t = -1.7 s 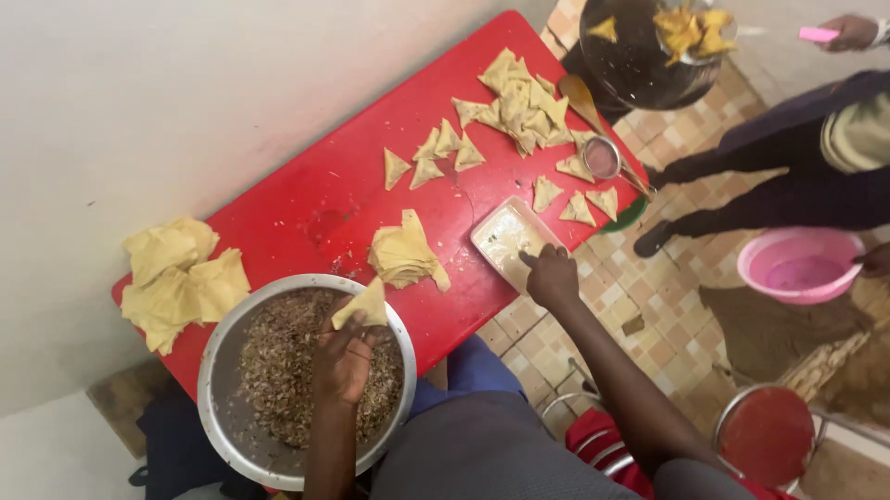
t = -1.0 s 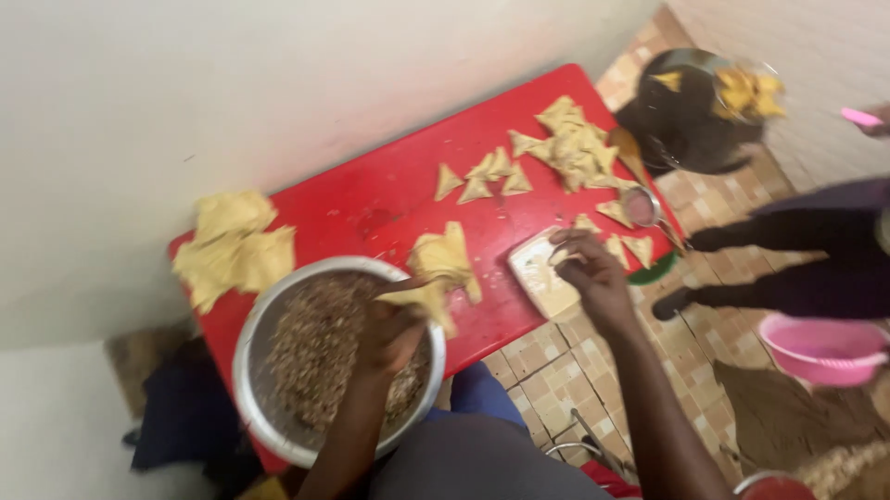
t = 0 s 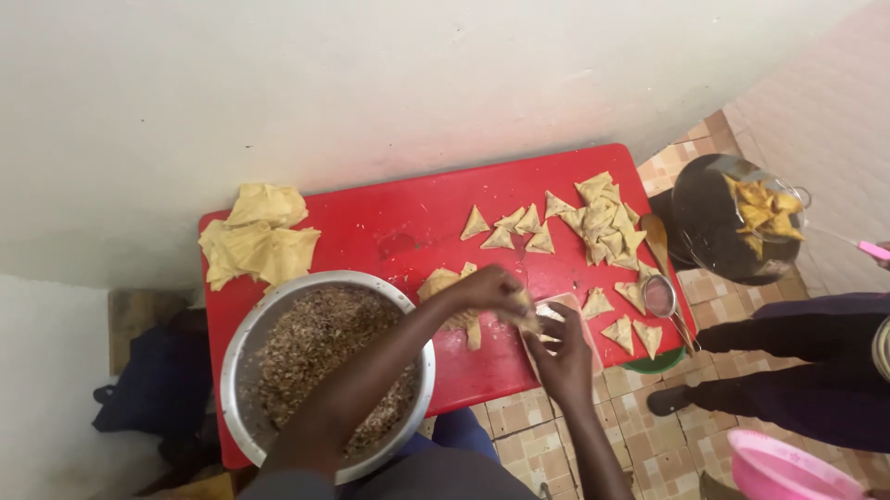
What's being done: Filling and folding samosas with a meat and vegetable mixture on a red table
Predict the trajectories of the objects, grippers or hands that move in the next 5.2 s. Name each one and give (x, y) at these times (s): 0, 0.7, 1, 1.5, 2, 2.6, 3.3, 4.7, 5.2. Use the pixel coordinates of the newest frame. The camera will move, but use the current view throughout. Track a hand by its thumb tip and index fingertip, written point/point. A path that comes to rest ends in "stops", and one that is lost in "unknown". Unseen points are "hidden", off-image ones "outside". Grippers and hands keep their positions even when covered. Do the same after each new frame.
yellow pastry samosa: (526, 314) (498, 236) stops
yellow pastry samosa: hidden hidden (452, 287) (389, 305) (371, 322) (338, 315) (329, 360) (265, 355) (325, 347)
left hand: (523, 314)/(523, 305) (512, 246)/(506, 214) (420, 326)/(420, 298) (377, 329)/(383, 292) (317, 328)/(325, 313) (302, 343)/(301, 305) (300, 447)/(285, 350) (232, 414)/(220, 344) (310, 401)/(293, 333)
right hand: (524, 332)/(547, 308) (475, 310)/(474, 287) (476, 292)/(474, 280) (409, 292)/(409, 277) (349, 326)/(348, 306) (308, 332)/(308, 315) (266, 334)/(262, 319) (369, 374)/(376, 376) (348, 365)/(345, 362)

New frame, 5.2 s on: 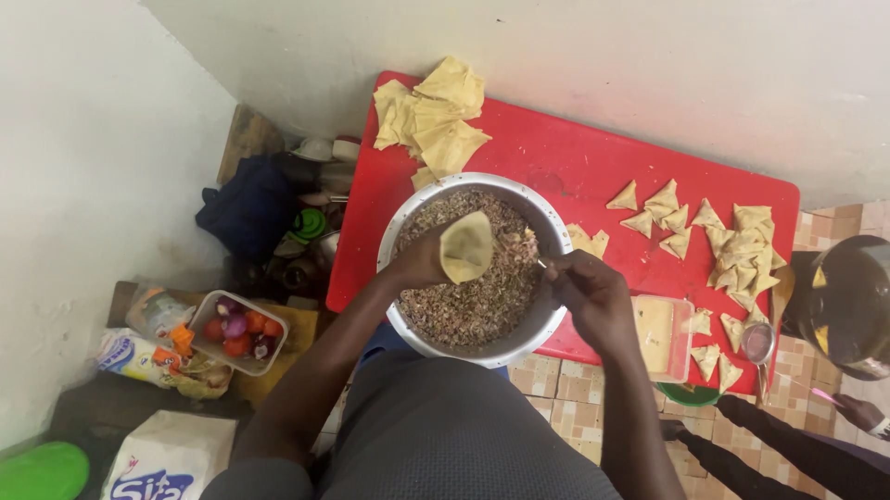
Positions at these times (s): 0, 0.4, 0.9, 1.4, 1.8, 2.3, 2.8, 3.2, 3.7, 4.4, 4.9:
yellow pastry samosa: (467, 247) (481, 261) (482, 251) (484, 265) (520, 260) (551, 277) (560, 260) (576, 255) (606, 289) (586, 257) (645, 282)
left hand: (469, 288)/(471, 222) (475, 301)/(489, 237) (495, 293)/(493, 260) (502, 292)/(510, 276) (534, 295)/(555, 249) (585, 249)/(600, 222) (575, 264)/(572, 251) (602, 261)/(599, 244) (610, 308)/(623, 267) (581, 270)/(582, 245) (654, 296)/(654, 274)
right hand: (545, 275)/(541, 270) (539, 271)/(537, 272) (533, 283)/(530, 271) (502, 297)/(495, 257) (534, 268)/(553, 236) (565, 283)/(585, 256) (639, 349)/(642, 329) (649, 361)/(642, 354) (672, 317)/(693, 296) (588, 280)/(607, 256) (659, 293)/(688, 286)

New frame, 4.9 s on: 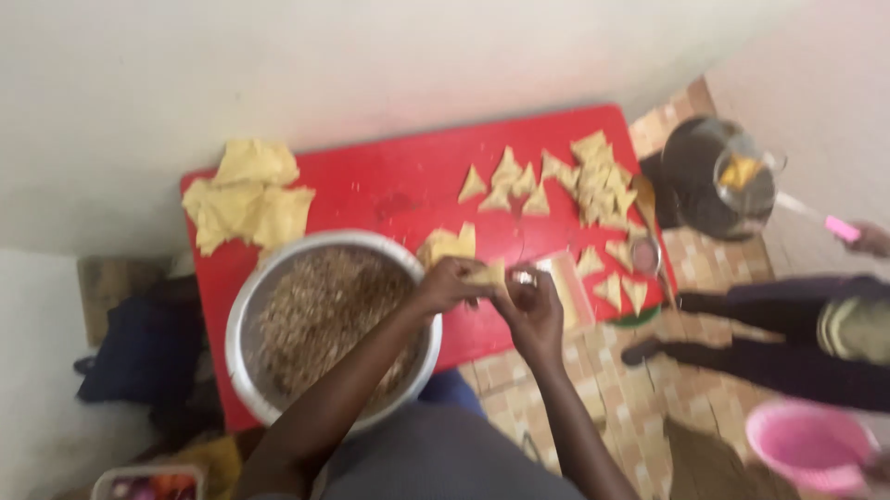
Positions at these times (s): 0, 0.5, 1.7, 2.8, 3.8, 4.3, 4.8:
yellow pastry samosa: (487, 278) (481, 166) stops
yellow pastry samosa: hidden hidden (377, 299) (309, 338) (250, 351) (312, 344) (304, 358)
small metal spoon: hidden hidden hidden hidden (357, 353) (320, 341) hidden
left hand: (494, 290)/(490, 267) (513, 201)/(504, 187) (381, 314)/(375, 254) (328, 386)/(305, 317) (270, 387)/(233, 319) (329, 373)/(305, 309) (333, 394)/(321, 332)
right hand: (490, 289)/(515, 268) (519, 295)/(522, 278) (407, 278)/(407, 260) (329, 296)/(328, 290) (380, 349)/(381, 346) (351, 350)/(347, 346) (299, 336)/(308, 320)

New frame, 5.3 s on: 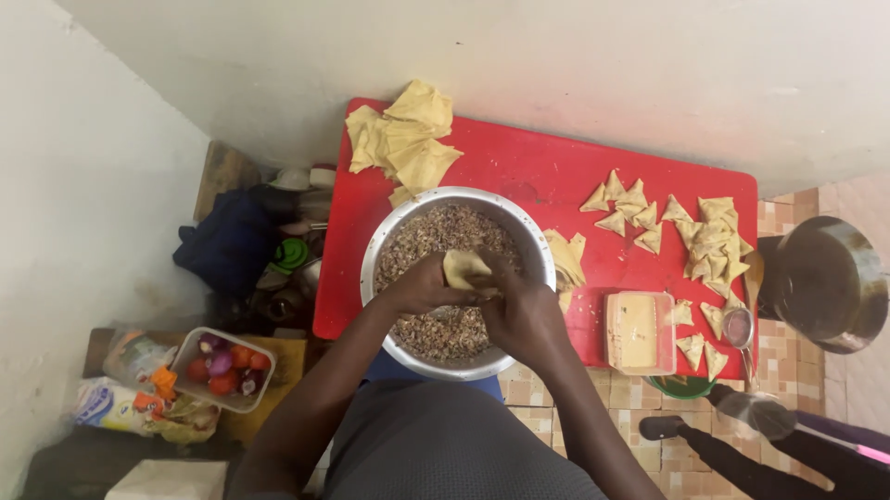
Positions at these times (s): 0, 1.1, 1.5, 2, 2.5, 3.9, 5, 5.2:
yellow pastry samosa: (467, 269) (549, 282) (557, 247) (594, 286) (555, 249) (619, 198) stops
yellow pastry samosa: hidden hidden hidden hidden hidden (601, 228) (488, 255) (465, 281)
left hand: (485, 303)/(490, 279) (561, 282)/(561, 272) (567, 255)/(564, 237) (622, 294)/(626, 263) (563, 238)/(557, 218) (556, 261)/(558, 247) (483, 295)/(491, 228) (474, 359)/(500, 251)
right hand: (492, 299)/(468, 249) (617, 315)/(621, 301) (627, 359)/(617, 352) (692, 312)/(710, 300) (564, 280)/(599, 275) (620, 236)/(618, 225) (501, 232)/(495, 211) (490, 230)/(492, 229)

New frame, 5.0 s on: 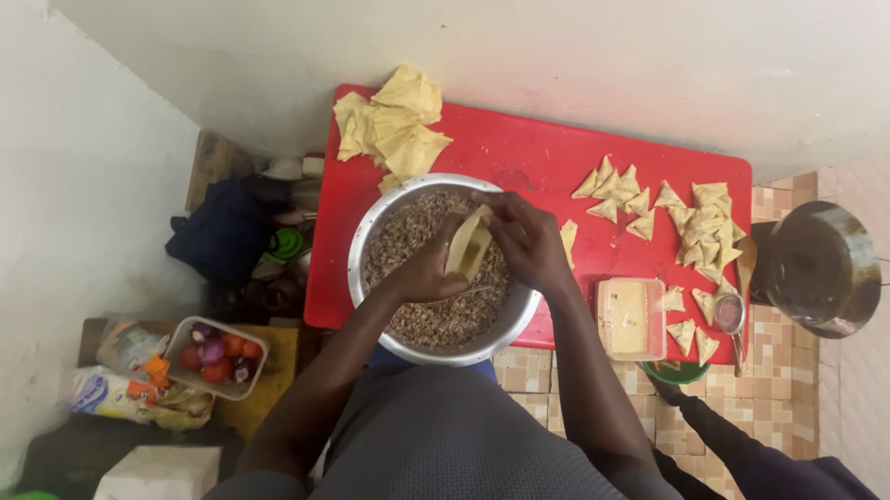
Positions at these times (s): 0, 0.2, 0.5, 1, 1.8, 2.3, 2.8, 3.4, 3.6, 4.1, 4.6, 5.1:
yellow pastry samosa: (469, 243) (445, 269) (411, 281) (409, 269) (485, 238) (451, 215) (421, 222) (454, 240) (461, 239) (425, 247) (439, 252) (464, 239)
small metal spoon: (473, 292) (473, 292) (449, 296) (438, 286) (438, 286) (440, 294) (459, 276) (493, 245) (489, 249) (494, 249) hidden hidden
left hand: (465, 283)/(474, 216) (453, 346)/(482, 239) (418, 343)/(433, 266) (432, 320)/(430, 269) (488, 298)/(508, 240) (459, 262)/(456, 191) (430, 272)/(425, 190) (457, 287)/(457, 206) (461, 282)/(465, 208) (421, 287)/(433, 232) (447, 296)/(451, 214) (475, 281)/(480, 244)
right hand: (480, 220)/(474, 199) (473, 218)/(476, 217) (468, 292)/(471, 293) (436, 260)/(442, 248) (520, 199)/(523, 177) (472, 277)/(478, 281) (455, 292)/(450, 290) (518, 262)/(512, 251) (514, 266)/(511, 260) (525, 268)/(518, 257) (471, 250)/(467, 232) (500, 219)/(508, 186)

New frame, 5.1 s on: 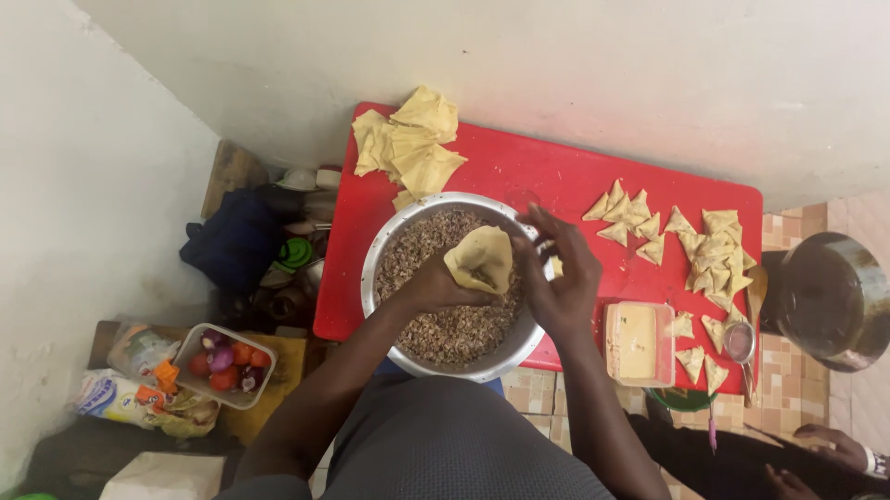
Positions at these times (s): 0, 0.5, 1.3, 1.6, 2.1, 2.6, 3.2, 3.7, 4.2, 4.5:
yellow pastry samosa: (480, 260) (484, 255) (504, 283) (538, 284) (545, 258) (572, 260) (600, 282) (566, 231) (616, 288) (643, 240)
left hand: (490, 302)/(495, 266) (499, 297)/(508, 262) (518, 321)/(552, 254) (545, 246)/(567, 225) (551, 260)/(545, 249) (576, 271)/(581, 247) (597, 308)/(607, 271) (552, 238)/(552, 234) (613, 290)/(600, 280) (639, 251)/(643, 242)
right hand: (519, 243)/(527, 211) (512, 290)/(506, 235) (517, 298)/(518, 271) (542, 291)/(557, 264) (630, 365)/(629, 346) (668, 364)/(668, 351) (606, 314)/(630, 282) (567, 264)/(584, 246) (631, 302)/(656, 285) (655, 328)/(671, 309)

